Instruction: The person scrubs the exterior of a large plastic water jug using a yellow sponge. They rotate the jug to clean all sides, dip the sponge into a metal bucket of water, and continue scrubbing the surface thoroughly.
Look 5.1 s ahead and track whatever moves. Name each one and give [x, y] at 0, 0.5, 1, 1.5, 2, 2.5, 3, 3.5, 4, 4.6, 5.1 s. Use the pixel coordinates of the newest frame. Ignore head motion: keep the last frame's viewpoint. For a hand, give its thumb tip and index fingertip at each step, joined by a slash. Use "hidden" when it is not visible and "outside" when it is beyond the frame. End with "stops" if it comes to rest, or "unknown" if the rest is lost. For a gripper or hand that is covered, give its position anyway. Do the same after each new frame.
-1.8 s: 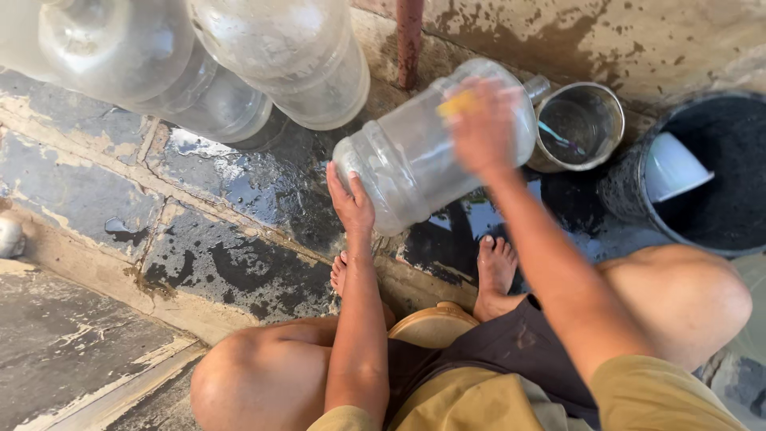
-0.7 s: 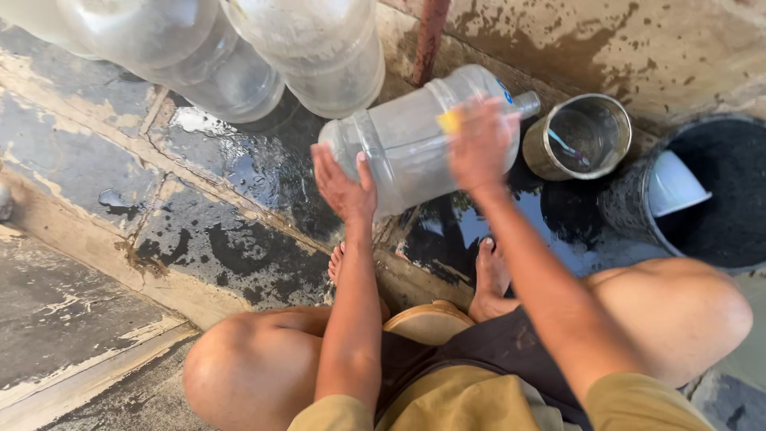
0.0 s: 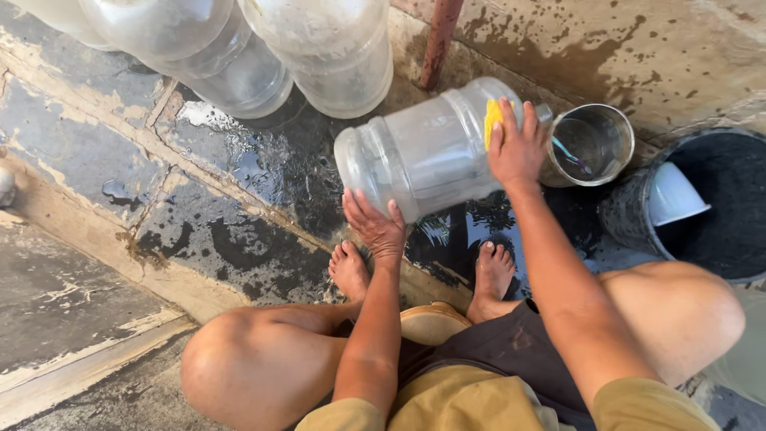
large clear plastic water jug with blue lettering: [433, 150] [424, 143] [424, 144] [435, 133] [421, 160] [414, 162] [417, 166] [408, 153] [433, 150] [427, 151] [427, 156]
yellow sponge: [493, 120] [477, 133] [474, 132] [446, 137] [452, 126] [439, 123] [444, 153] [455, 152] [475, 159] [525, 149] [477, 121]
left hand: [388, 200]/[351, 192] [215, 278]/[212, 277] [241, 309]/[222, 326] [405, 182]/[401, 141] [445, 181]/[426, 146] [446, 191]/[425, 156] [446, 196]/[425, 162] [435, 201]/[421, 177] [401, 141]/[380, 116] [403, 153]/[376, 128] [406, 186]/[375, 163]
right hand: [493, 132]/[502, 106] [476, 139]/[484, 111] [473, 145]/[481, 116] [436, 156]/[453, 123] [458, 128]/[458, 111] [448, 119]/[449, 120] [447, 148]/[448, 147] [465, 155]/[465, 144] [486, 167]/[486, 150] [530, 147]/[528, 145] [471, 146]/[480, 122]

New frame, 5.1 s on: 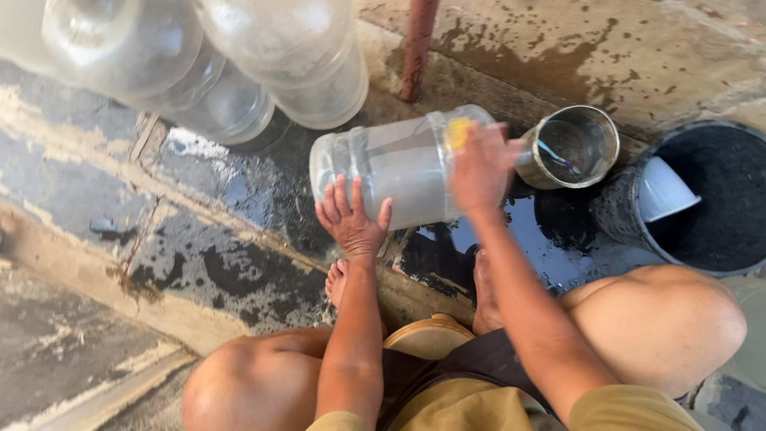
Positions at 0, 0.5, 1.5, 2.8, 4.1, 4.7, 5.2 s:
large clear plastic water jug with blue lettering: [409, 170] [419, 164] [426, 159] [421, 171] [407, 170] [409, 173] [402, 166]
yellow sponge: [458, 132] [412, 138] [482, 112] [487, 119] [447, 113] [412, 117] [523, 143]
left hand: [390, 201]/[357, 181] [401, 207]/[365, 191] [402, 201]/[366, 185] [380, 199]/[344, 195] [346, 199]/[315, 200] [346, 200]/[315, 200] [331, 201]/[304, 199]
right hand: [453, 158]/[461, 133] [424, 154]/[418, 140] [463, 141]/[474, 122] [470, 145]/[474, 125] [442, 138]/[438, 120] [412, 121]/[415, 106] [522, 148]/[522, 138]

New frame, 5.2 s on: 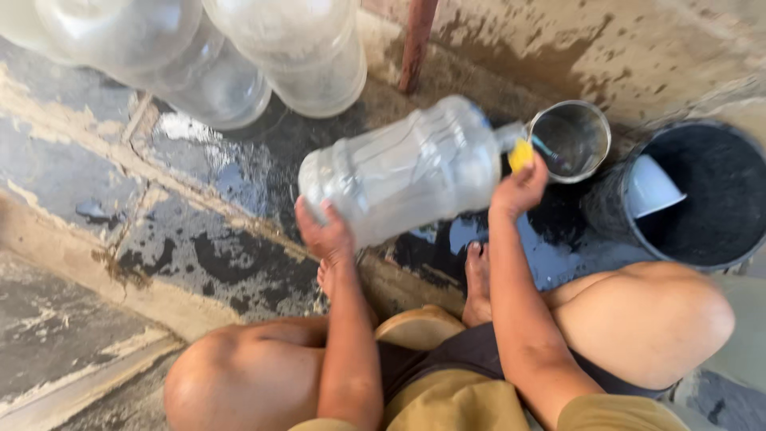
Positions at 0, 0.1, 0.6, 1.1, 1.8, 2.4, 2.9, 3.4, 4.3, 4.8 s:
large clear plastic water jug with blue lettering: [401, 171] [405, 184] [478, 151] [511, 146] [496, 150] [482, 160] [474, 153] stops
yellow sponge: [521, 156] [515, 181] [514, 142] [583, 138] [500, 99] [482, 76] [538, 107] [546, 121] [521, 100] [476, 205]
left hand: [329, 203]/[301, 199] [317, 206]/[294, 200] [362, 183]/[340, 151] [528, 149]/[508, 98] [508, 124]/[495, 91] [513, 121]/[500, 94] [507, 119]/[491, 91] [511, 119]/[485, 88] [507, 138]/[493, 110] [517, 129]/[495, 101]
right hand: [520, 161]/[520, 151] [544, 162]/[529, 156] [476, 147]/[517, 119] [592, 137]/[595, 133] [502, 148]/[514, 118] [498, 90]/[494, 61] [529, 119]/[543, 86] [551, 115]/[547, 108] [519, 112]/[517, 88] [478, 206]/[503, 166]

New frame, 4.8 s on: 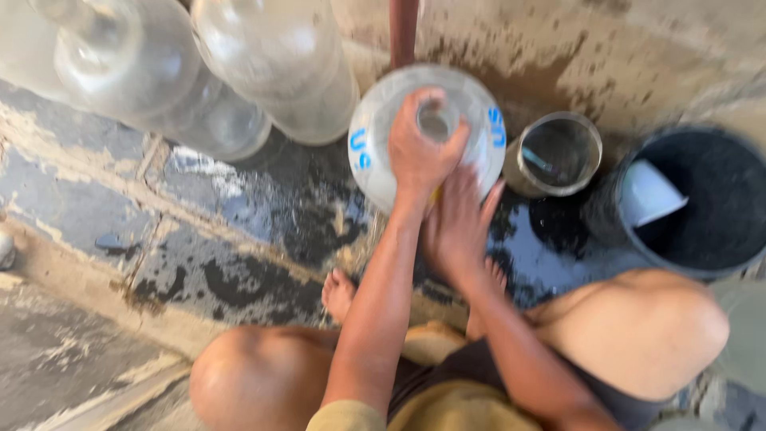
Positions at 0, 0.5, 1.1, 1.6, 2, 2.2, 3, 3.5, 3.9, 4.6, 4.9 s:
large clear plastic water jug with blue lettering: [427, 141] [439, 140] [419, 148] [428, 154] [417, 157] [411, 161] [414, 164] [425, 168] [422, 166] [419, 169] [430, 175]
yellow sponge: [437, 193] [441, 163] [355, 110] [364, 114] [391, 112] [413, 75] [411, 111] [408, 121] [445, 86] [446, 106] [465, 205]
left hand: [462, 117]/[439, 93] [403, 127]/[394, 108] [389, 144]/[377, 107] [395, 153]/[374, 117] [405, 167]/[403, 127] [402, 111]/[412, 80] [398, 124]/[400, 110] [386, 119]/[384, 106] [401, 128]/[397, 106] [426, 135]/[420, 110] [474, 159]/[439, 118]
right hand: [439, 194]/[459, 154] [437, 192]/[468, 148] [400, 118]/[424, 86] [416, 146]/[425, 108] [415, 148]/[424, 110] [405, 153]/[428, 105] [402, 162]/[415, 106] [447, 105]/[422, 83] [460, 82]/[461, 72] [460, 122]/[458, 92] [458, 221]/[466, 194]

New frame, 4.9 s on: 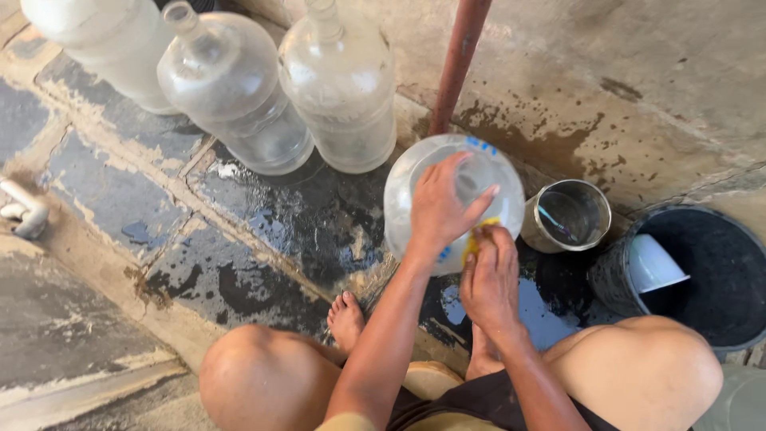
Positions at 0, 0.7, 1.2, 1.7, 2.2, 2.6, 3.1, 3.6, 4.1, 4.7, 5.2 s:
large clear plastic water jug with blue lettering: [454, 204] [412, 190] [393, 229] [396, 230] [419, 221] [415, 242] [411, 241] [414, 246] [417, 237] [435, 234] [439, 227]
yellow sponge: [481, 235] [458, 159] [446, 191] [469, 199] [442, 180] [434, 186] [425, 192] [417, 199] [445, 203] [470, 192] [463, 187]
left hand: [495, 193]/[468, 154] [375, 180]/[350, 167] [312, 213]/[293, 205] [311, 196]/[291, 198] [358, 215]/[329, 202] [331, 238]/[310, 221] [320, 210]/[297, 215] [331, 208]/[302, 203] [315, 226]/[307, 240] [401, 213]/[390, 198] [407, 223]/[397, 204]
right hand: [473, 249]/[483, 225] [467, 177]/[460, 156] [449, 195]/[441, 180] [458, 205]/[460, 189] [437, 195]/[447, 159] [460, 197]/[457, 193] [443, 210]/[445, 187] [424, 212]/[428, 188] [443, 219]/[456, 195] [465, 200]/[473, 179] [451, 197]/[466, 173]

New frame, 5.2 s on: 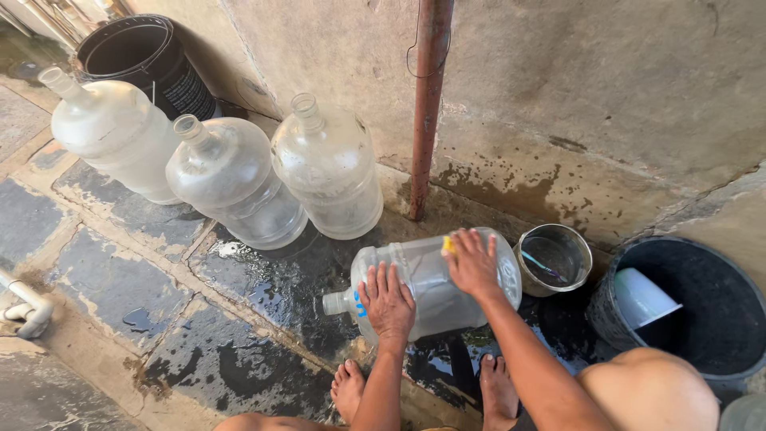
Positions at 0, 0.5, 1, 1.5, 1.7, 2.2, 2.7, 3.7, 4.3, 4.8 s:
yellow sponge: [449, 245] [396, 264] [435, 261] [408, 246] [461, 262] [398, 251] [406, 286] [383, 257] [400, 260] [420, 266]
left hand: [401, 283]/[390, 266] [399, 280]/[387, 265] [429, 278]/[418, 255] [427, 266]/[406, 246] [456, 281]/[440, 253] [401, 270]/[388, 252] [410, 303]/[395, 281] [399, 277]/[383, 261] [414, 277]/[397, 258] [417, 283]/[395, 258]
right hand: [439, 256]/[450, 233] [410, 275]/[410, 251] [460, 270]/[469, 249] [460, 281]/[467, 259] [461, 286]/[469, 265] [453, 287]/[465, 264] [457, 291]/[466, 280] [460, 283]/[473, 260] [465, 281]/[479, 261] [434, 268]/[433, 252]

